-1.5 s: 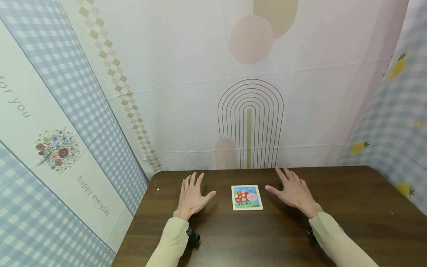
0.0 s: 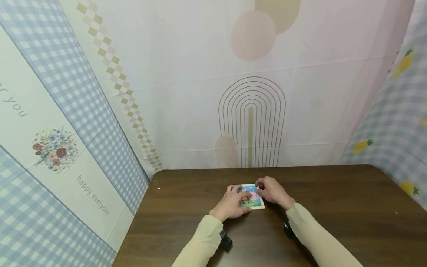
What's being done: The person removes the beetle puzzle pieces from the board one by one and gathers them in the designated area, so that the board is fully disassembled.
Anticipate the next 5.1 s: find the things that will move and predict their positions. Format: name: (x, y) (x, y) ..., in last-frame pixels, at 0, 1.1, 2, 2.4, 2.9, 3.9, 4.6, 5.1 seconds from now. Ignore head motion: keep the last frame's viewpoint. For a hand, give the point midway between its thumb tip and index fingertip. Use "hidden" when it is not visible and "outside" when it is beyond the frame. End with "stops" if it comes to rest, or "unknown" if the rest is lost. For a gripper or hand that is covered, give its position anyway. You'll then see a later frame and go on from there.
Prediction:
blue sky corner puzzle piece: (254, 188) (254, 188) (254, 187) (254, 188) (255, 187) (274, 186) (286, 187) (291, 187)
right hand: (258, 189) (258, 189) (256, 188) (257, 188) (259, 187) (278, 186) (290, 187) (294, 186)

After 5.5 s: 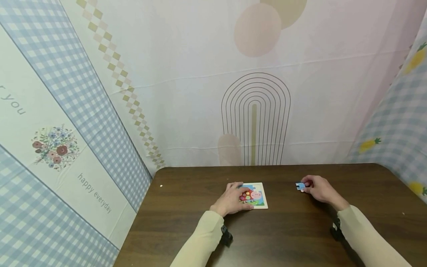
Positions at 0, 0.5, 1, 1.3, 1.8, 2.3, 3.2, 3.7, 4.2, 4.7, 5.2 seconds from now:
pink beetle face puzzle piece: (258, 195) (258, 195) (258, 195) (258, 195) (258, 195) (257, 194) (258, 192) (257, 191) (259, 191) (269, 189) (291, 193)
right hand: (305, 186) (309, 187) (292, 186) (274, 192) (261, 195) (262, 192) (260, 192) (261, 189) (264, 191) (273, 187) (293, 190)

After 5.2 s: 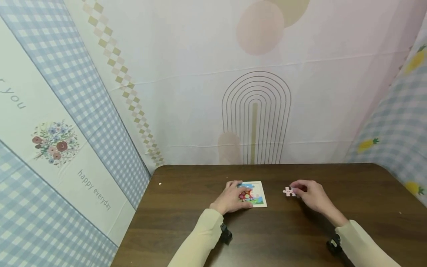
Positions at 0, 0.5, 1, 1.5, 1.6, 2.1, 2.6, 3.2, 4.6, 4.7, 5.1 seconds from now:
pink beetle face puzzle piece: (290, 191) (305, 195) (306, 197) stops
right hand: (292, 189) (309, 192) (311, 193) (311, 199) (312, 200) (312, 198) (290, 199) (262, 202) (259, 202) stops

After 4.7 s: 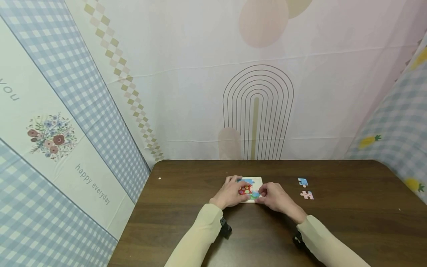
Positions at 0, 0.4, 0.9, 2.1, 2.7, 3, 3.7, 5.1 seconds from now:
blue and green corner puzzle piece: (256, 195) (256, 196) (264, 192) (297, 198) (309, 210) (311, 210) (312, 209) (314, 208)
right hand: (258, 197) (258, 198) (267, 194) (300, 201) (312, 213) (315, 213) (314, 209) (255, 181)

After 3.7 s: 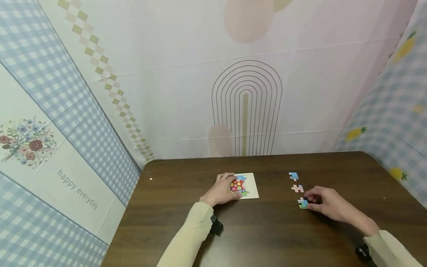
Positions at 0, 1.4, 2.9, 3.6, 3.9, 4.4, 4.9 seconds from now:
blue sky edge puzzle piece: (242, 178) (242, 177) (241, 174) (263, 171) (274, 172) (280, 174) (279, 174)
right hand: (305, 202) (247, 178) (248, 174) (268, 172) (280, 173) (286, 175) (287, 175)

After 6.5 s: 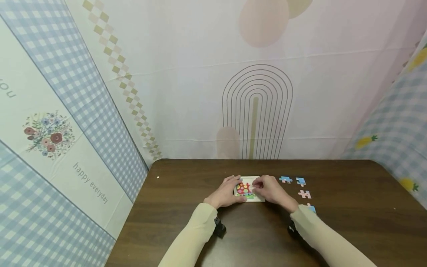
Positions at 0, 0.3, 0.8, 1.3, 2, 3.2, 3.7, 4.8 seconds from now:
red spotted beetle shell puzzle piece: (248, 188) (248, 188) (247, 187) (247, 186) (247, 186) (267, 186) (284, 191) (290, 192)
right hand: (254, 188) (251, 188) (251, 188) (251, 188) (251, 188) (268, 188) (286, 192) (291, 193)

